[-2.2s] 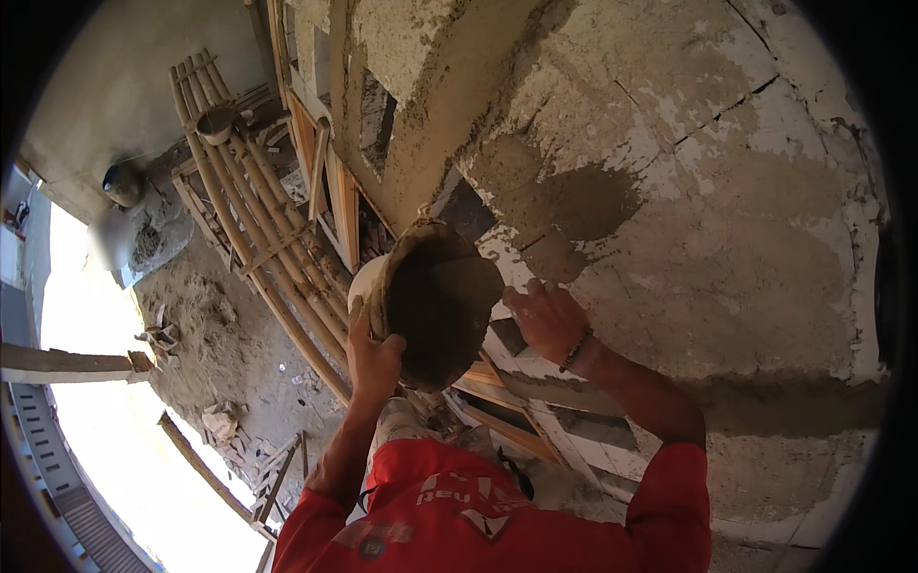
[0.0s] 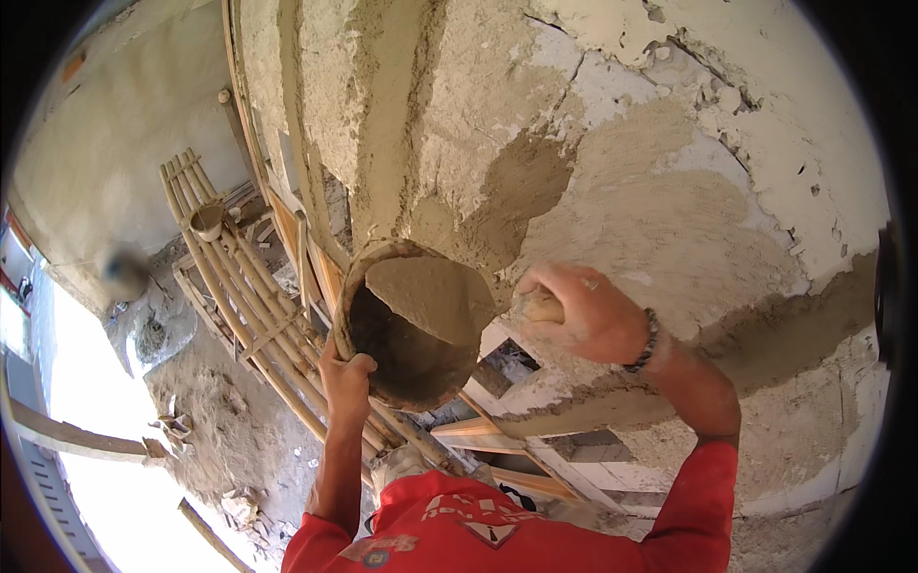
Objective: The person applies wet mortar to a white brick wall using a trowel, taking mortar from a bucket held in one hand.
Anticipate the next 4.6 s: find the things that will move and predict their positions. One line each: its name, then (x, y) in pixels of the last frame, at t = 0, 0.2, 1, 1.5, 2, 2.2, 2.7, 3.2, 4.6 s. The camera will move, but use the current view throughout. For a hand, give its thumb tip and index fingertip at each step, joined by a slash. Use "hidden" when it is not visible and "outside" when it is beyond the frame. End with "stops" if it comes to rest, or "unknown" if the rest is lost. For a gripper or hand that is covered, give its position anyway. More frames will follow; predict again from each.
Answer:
mortar-stained white bucket: (409, 325) (382, 335) (412, 355) (420, 340) (369, 325) (349, 337) (361, 355) (350, 396) (378, 376)
wooden-handled trowel: (462, 305) (493, 277) (487, 349) (435, 375) (455, 229) (488, 159) (522, 190) (450, 434) hidden
left hand: (367, 362)/(357, 322) (350, 368)/(341, 337) (389, 381)/(382, 351) (385, 369)/(376, 328) (334, 363)/(324, 327) (318, 373)/(309, 341) (329, 386)/(320, 350) (331, 423)/(322, 402) (362, 389)/(359, 372)
right hand: (531, 320)/(533, 286) (602, 294)/(594, 244) (527, 353)/(530, 339) (467, 382)/(466, 368) (546, 266)/(545, 212) (583, 173)/(572, 140) (582, 240)/(587, 214) (474, 449)/(476, 434) (395, 397)/(395, 395)

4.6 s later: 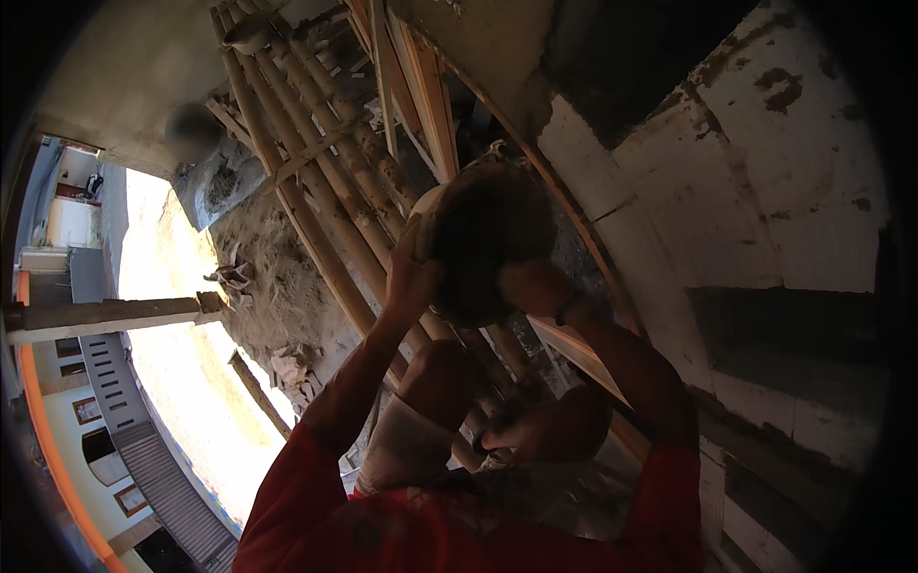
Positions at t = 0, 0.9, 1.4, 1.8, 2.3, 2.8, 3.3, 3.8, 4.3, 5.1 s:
mortar-stained white bucket: (483, 244) (433, 254) (432, 268) (464, 256) (456, 256) (449, 260) (471, 261) (446, 251) (431, 257) (471, 258)
wooden-handled trowel: hidden (471, 263) (601, 160) (507, 254) (479, 276) (623, 214) (511, 247) (471, 259) (594, 135) (488, 288)
left hand: (437, 268)/(437, 226) (404, 282)/(400, 252) (400, 296)/(397, 266) (434, 278)/(430, 244) (421, 281)/(420, 253) (416, 287)/(416, 259) (440, 280)/(437, 254) (412, 281)/(410, 255) (402, 287)/(398, 257) (444, 282)/(437, 246)
right hand: (509, 294)/(509, 289) (521, 292)/(528, 264) (624, 218)/(638, 197) (531, 274)/(530, 256) (516, 304)/(515, 276) (638, 268)/(648, 243) (545, 279)/(538, 256) (508, 289)/(506, 261) (619, 179)/(632, 158) (510, 302)/(505, 283)

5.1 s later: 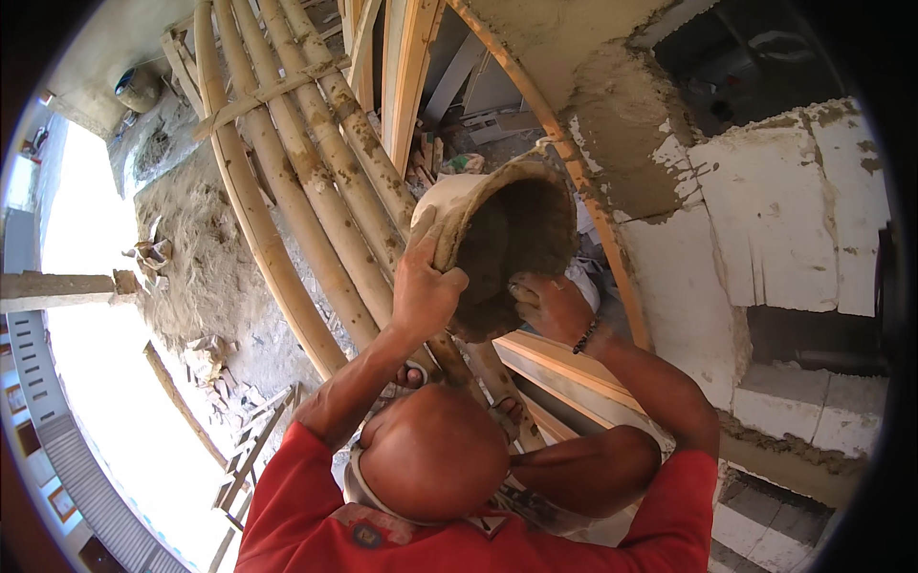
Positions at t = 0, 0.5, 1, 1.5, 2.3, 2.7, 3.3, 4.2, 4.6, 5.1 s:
mortar-stained white bucket: (496, 244) (462, 233) (479, 248) (528, 265) (491, 258) (504, 273) (556, 282) (511, 261) (552, 263) (581, 265)
wooden-handled trowel: (495, 286) (563, 306) (657, 293) (538, 291) (594, 326) (625, 310) (539, 313) (814, 297) (618, 287) (553, 299)
left hand: (454, 273)/(445, 221) (408, 265)/(406, 226) (433, 276)/(430, 234) (488, 285)/(492, 232) (443, 280)/(444, 243) (464, 291)/(460, 247) (514, 305)/(526, 260) (457, 276)/(462, 238) (504, 279)/(505, 223) (531, 291)/(558, 232)
right hand: (524, 307)/(519, 283) (640, 356)/(643, 304) (701, 339)/(701, 306) (555, 313)/(553, 293) (652, 358)/(653, 337) (658, 354)/(663, 325) (552, 336)/(553, 315) (793, 344)/(799, 323) (648, 336)/(654, 312) (564, 322)/(566, 298)

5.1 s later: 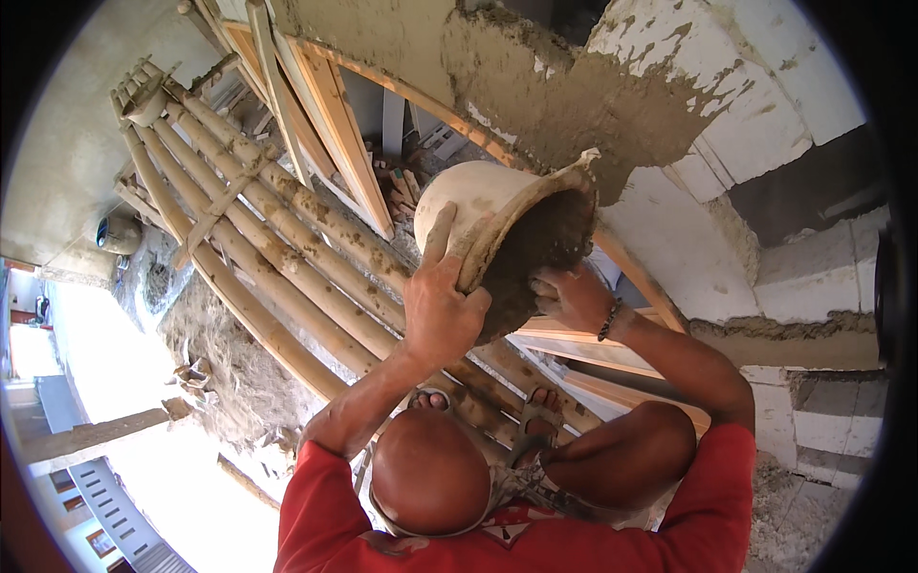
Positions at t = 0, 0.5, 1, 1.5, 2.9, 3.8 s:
mortar-stained white bucket: (508, 244) (459, 229) (455, 249) (469, 230) (480, 220) (483, 182)
wooden-handled trowel: (522, 282) (566, 240) hidden (534, 261) (540, 214) (532, 214)
left hand: (469, 290)/(469, 224) (401, 281)/(394, 234) (402, 294)/(396, 247) (422, 285)/(403, 239) (442, 271)/(429, 204) (411, 249)/(396, 183)
right hand: (541, 300)/(535, 276) (652, 289)/(654, 237) (833, 142)/(822, 115) (560, 306)/(561, 296) (582, 230)/(577, 208) (594, 260)/(591, 219)

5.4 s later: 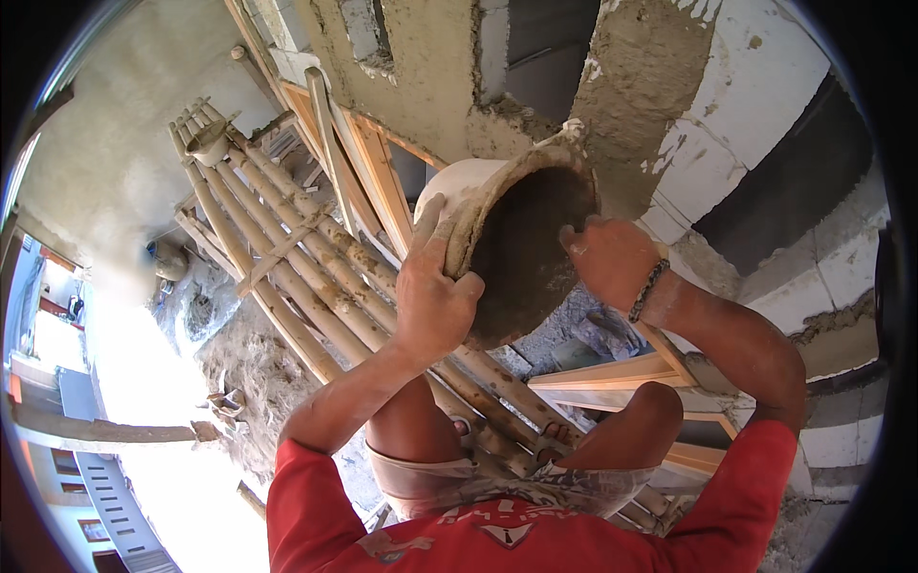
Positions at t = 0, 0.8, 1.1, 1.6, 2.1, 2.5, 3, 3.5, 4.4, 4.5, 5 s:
mortar-stained white bucket: (509, 244) (508, 199) (513, 211) (504, 237) (463, 246) (460, 259) (485, 277) (522, 295) (501, 304) (503, 305) (509, 284)
wooden-handled trowel: (552, 246) (616, 200) (713, 121) (687, 176) (498, 251) (489, 282) (520, 304) (549, 315) (543, 281) (539, 291) (497, 315)
left hand: (468, 277)/(457, 214) (438, 253)/(426, 199) (441, 256)/(434, 200) (452, 265)/(446, 221) (446, 280)/(415, 242) (438, 280)/(414, 249) (464, 290)/(444, 256) (490, 300)/(483, 268) (470, 313)/(472, 282) (468, 317)/(471, 280) (467, 318)/(462, 270)
right hand: (579, 252)/(583, 249) (700, 251)/(708, 200) (810, 162)/(786, 133) (730, 209)/(727, 189) (507, 278)/(510, 273) (522, 308)/(513, 295) (546, 313)/(536, 302) (566, 339)/(560, 326) (547, 311)/(550, 299) (547, 317)/(549, 306) (518, 338)/(515, 315)

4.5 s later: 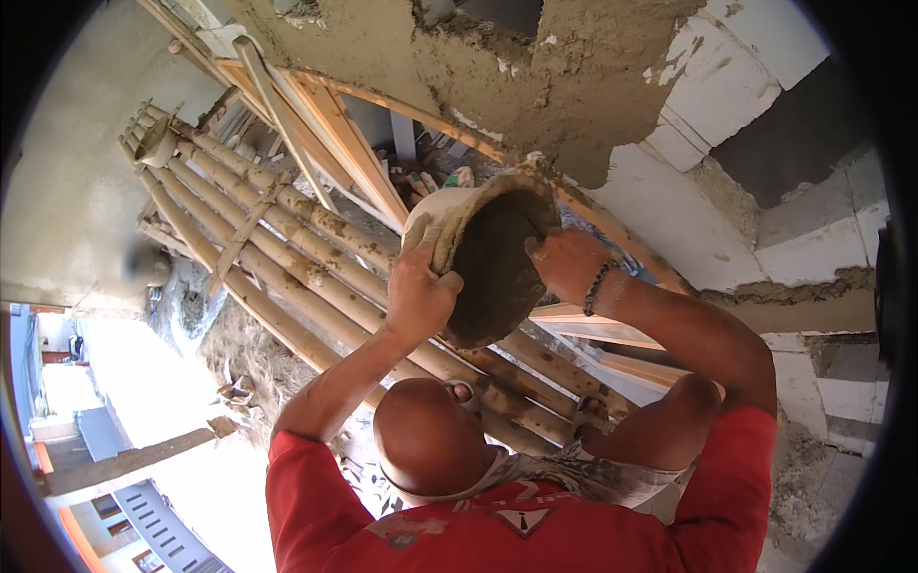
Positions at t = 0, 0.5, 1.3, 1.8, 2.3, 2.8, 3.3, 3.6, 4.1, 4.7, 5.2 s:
mortar-stained white bucket: (483, 259) (486, 236) (469, 231) (480, 254) (475, 260) (479, 255) (480, 248) (480, 246) (465, 237) (472, 241) (492, 246)
wooden-handled trowel: (525, 233) (479, 271) (675, 340) (666, 256) (510, 235) (500, 222) (509, 268) (514, 238) (503, 213) (516, 242) (504, 279)
left hand: (444, 280)/(440, 234) (439, 288)/(424, 229) (409, 273)/(401, 225) (430, 290)/(425, 253) (424, 301)/(420, 262) (428, 290)/(421, 262) (437, 287)/(427, 250) (444, 290)/(420, 245) (447, 294)/(421, 244) (454, 301)/(448, 249) (460, 300)/(448, 246)
right hand: (538, 263)/(538, 249) (508, 295)/(500, 268) (774, 350)/(768, 296) (722, 294)/(716, 256) (542, 269)/(524, 246) (545, 254)/(523, 235) (545, 288)/(524, 268) (539, 273)/(525, 245) (521, 252)/(515, 224) (530, 262)/(531, 254) (515, 296)/(514, 280)

